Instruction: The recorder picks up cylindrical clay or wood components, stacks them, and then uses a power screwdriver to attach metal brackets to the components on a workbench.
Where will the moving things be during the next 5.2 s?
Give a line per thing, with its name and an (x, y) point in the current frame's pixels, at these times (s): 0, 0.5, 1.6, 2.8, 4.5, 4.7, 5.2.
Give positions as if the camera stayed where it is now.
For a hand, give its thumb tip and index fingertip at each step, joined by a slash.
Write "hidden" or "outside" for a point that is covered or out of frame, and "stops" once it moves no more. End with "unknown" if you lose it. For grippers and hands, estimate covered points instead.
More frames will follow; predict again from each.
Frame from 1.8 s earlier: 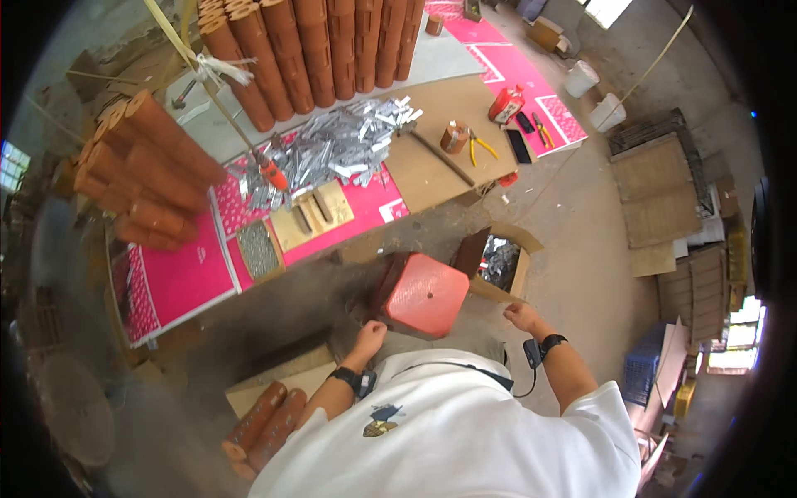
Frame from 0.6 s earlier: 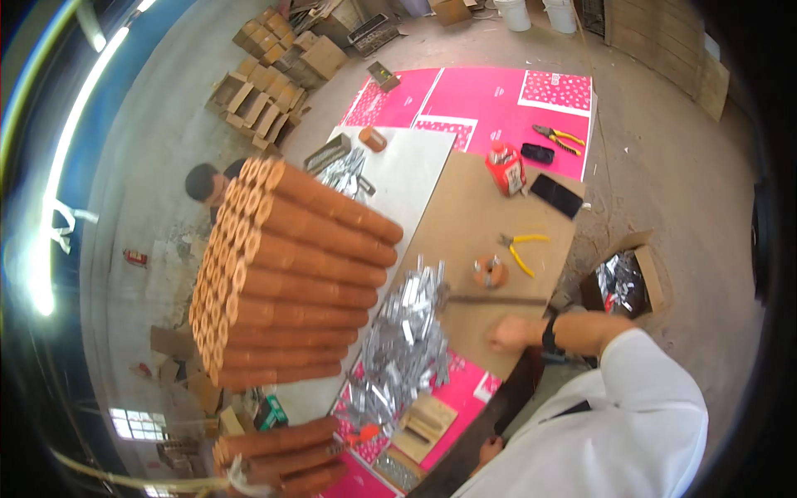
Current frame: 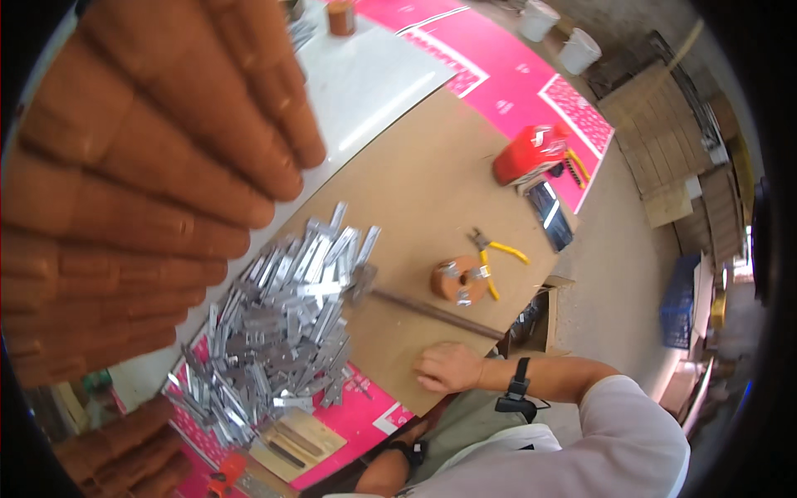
left hand: (438, 434)/(433, 430) (432, 428)/(428, 425) (398, 389)/(392, 382) (386, 399)/(382, 394) (365, 468)/(358, 462) (343, 477)/(338, 473) outside
right hand: (421, 383)/(424, 374) (425, 383)/(420, 376) (488, 369)/(485, 367) (545, 414)/(546, 413) (413, 351)/(427, 343) stops

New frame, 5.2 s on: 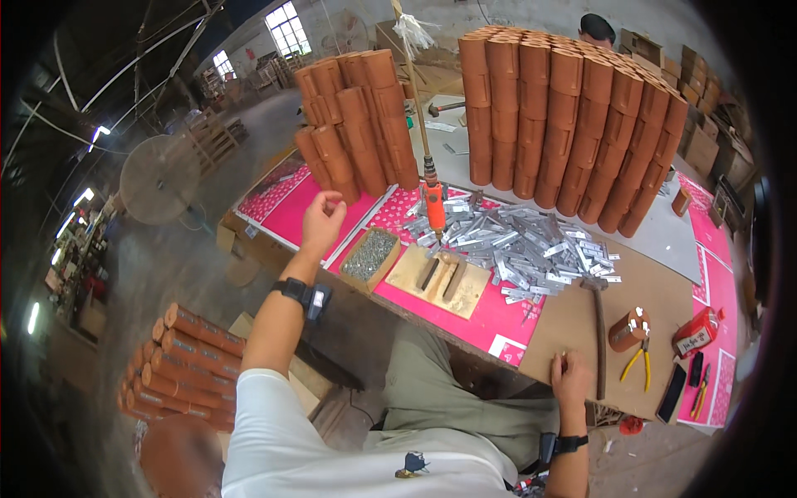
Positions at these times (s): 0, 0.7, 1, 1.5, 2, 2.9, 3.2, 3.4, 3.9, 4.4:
terracotta cylinder: hidden (348, 66) (360, 65) (310, 96) (472, 317) (485, 331) (480, 339) (477, 336) (456, 284) (441, 266)
left hand: (343, 204)/(340, 198) (382, 74)/(356, 54) (379, 67)/(357, 58) (310, 91)/(283, 83) (455, 333)/(478, 297) (493, 358)/(497, 324) (478, 371)/(490, 325) (464, 380)/(489, 336) (438, 323)/(467, 284) (419, 300)/(458, 275)
right hand: (558, 357)/(565, 366) (557, 368)/(563, 376) (551, 375)/(558, 382) (555, 368)/(562, 377) (556, 360)/(562, 368) (565, 361)/(571, 370) (561, 373)/(567, 381) (559, 383)/(564, 388) (555, 384)/(561, 387) (552, 386)/(559, 389)

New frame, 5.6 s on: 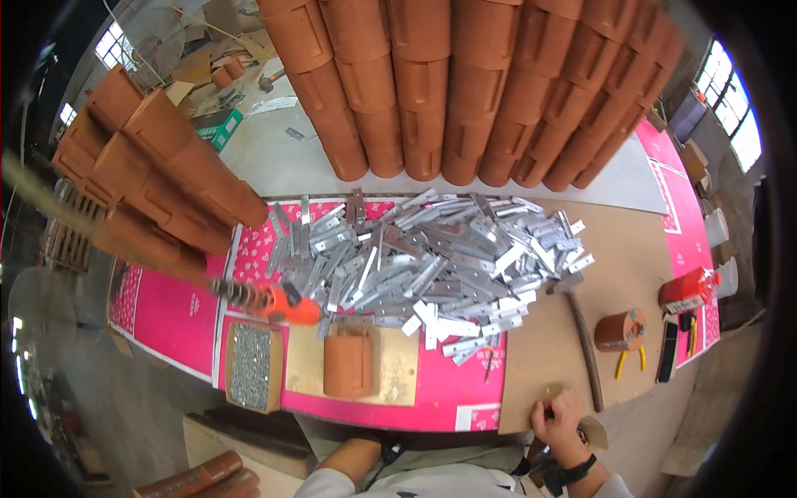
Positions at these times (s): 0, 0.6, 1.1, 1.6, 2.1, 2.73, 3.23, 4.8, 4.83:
terracotta cylinder: (349, 364) (349, 364) (349, 364) (357, 335) (357, 345) (356, 354) (352, 362) (346, 360) (344, 360)
flat metal bracket: hidden hidden hidden hidden hidden (426, 314) (379, 338) (344, 364) (344, 364)
left hand: (421, 410)/(421, 407) (407, 409)/(407, 403) (402, 438)/(398, 419) (377, 342)/(346, 301) (356, 337)/(344, 303) (359, 349)/(345, 313) (371, 374)/(338, 320) (352, 375)/(317, 316) (352, 376)/(317, 317)
right hand: (540, 405)/(548, 409) (541, 410)/(549, 415) (541, 395)/(550, 404) (541, 384)/(548, 389) (543, 385)/(550, 390) (436, 317)/(442, 294) (394, 327)/(393, 299) (445, 378)/(449, 356) (457, 377)/(462, 357)

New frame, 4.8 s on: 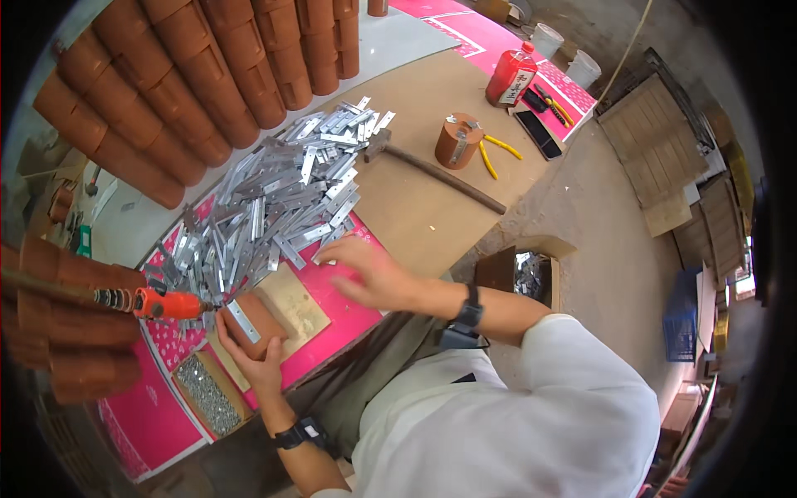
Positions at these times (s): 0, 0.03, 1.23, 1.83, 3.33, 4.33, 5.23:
orange power screwdriver: (168, 305) (168, 305) (221, 244) (353, 265) (249, 361) (312, 275) (306, 284)
left hand: (276, 338)/(219, 314) (277, 338)/(219, 315) (215, 400)/(207, 395) (283, 345)/(237, 291) outside (218, 387)/(215, 387) (213, 387)/(206, 386)
right hand: (337, 280)/(322, 260) (347, 274)/(334, 254) (228, 260)/(233, 237) (339, 288)/(340, 265) (301, 362)/(274, 352) (303, 284)/(292, 267) (302, 295)/(290, 277)

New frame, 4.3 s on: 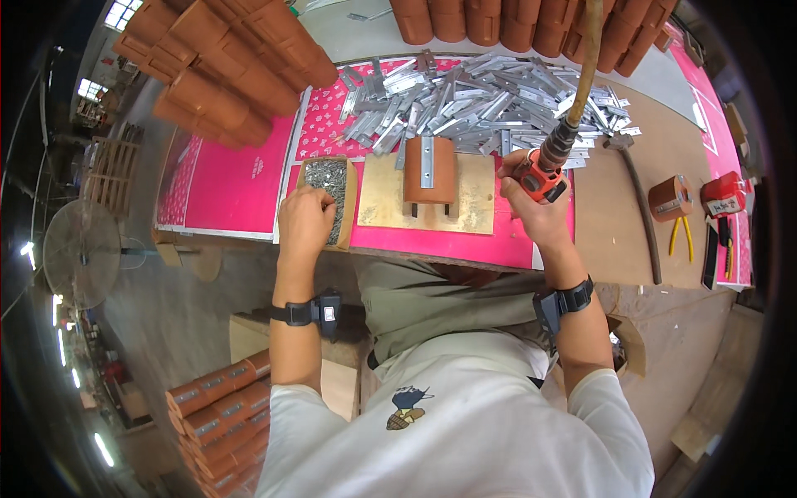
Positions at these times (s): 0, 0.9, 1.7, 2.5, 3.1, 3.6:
orange power screwdriver: (538, 179) (529, 184) (534, 171) (486, 135) (487, 144) (467, 126)
small screw: hidden hidden hidden (455, 236) (450, 239) (437, 207)
left hand: (330, 204)/(326, 202) (326, 200)/(320, 195) (374, 212)/(382, 201) (450, 247)/(450, 235) (457, 242)/(456, 232) (448, 213)/(442, 202)
right hand: (503, 183)/(505, 162) (493, 190)/(498, 168) (497, 179)/(495, 150) (431, 155)/(422, 120) (437, 158)/(428, 125) (415, 141)/(410, 114)

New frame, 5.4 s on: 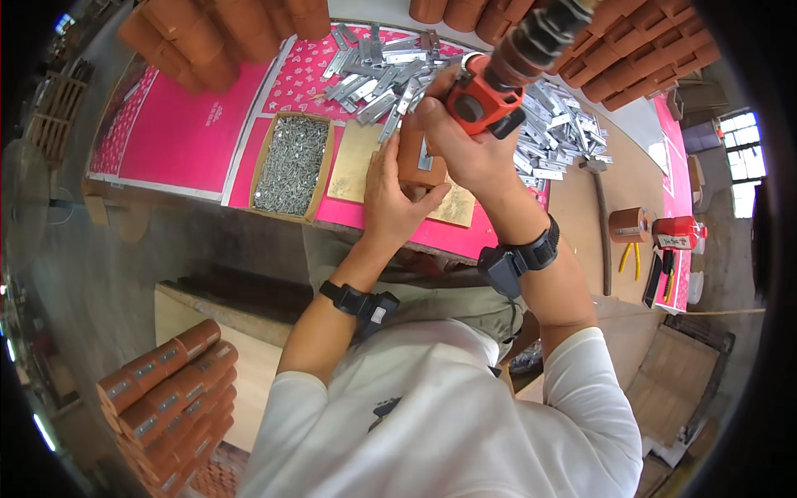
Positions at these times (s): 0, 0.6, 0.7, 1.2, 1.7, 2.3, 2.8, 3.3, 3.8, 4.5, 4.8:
orange power screwdriver: (479, 106) (476, 107) (466, 98) (540, 149) (556, 197) (543, 181) (539, 161) (547, 137) (568, 113) (548, 119) (515, 85)
small screw: hidden hidden hidden hidden hidden hidden hidden hidden (440, 202) (450, 199) (441, 151)
left hand: (444, 188)/(395, 137) (452, 188)/(394, 132) (451, 189)/(393, 133) (313, 162)/(304, 141) (300, 167)/(295, 161) (290, 158)/(286, 156) (306, 157)/(304, 153) (415, 188)/(422, 173) (438, 206)/(444, 198) (442, 206)/(436, 196) (437, 165)/(432, 152)
right hand: (419, 111)/(428, 88) (418, 111)/(426, 100) (411, 103)/(421, 92) (498, 164)/(496, 137) (518, 204)/(522, 183) (504, 188)/(505, 168) (499, 172)/(499, 149) (499, 143)/(498, 113) (514, 108)/(508, 76) (488, 121)/(491, 86) (462, 83)/(466, 52)

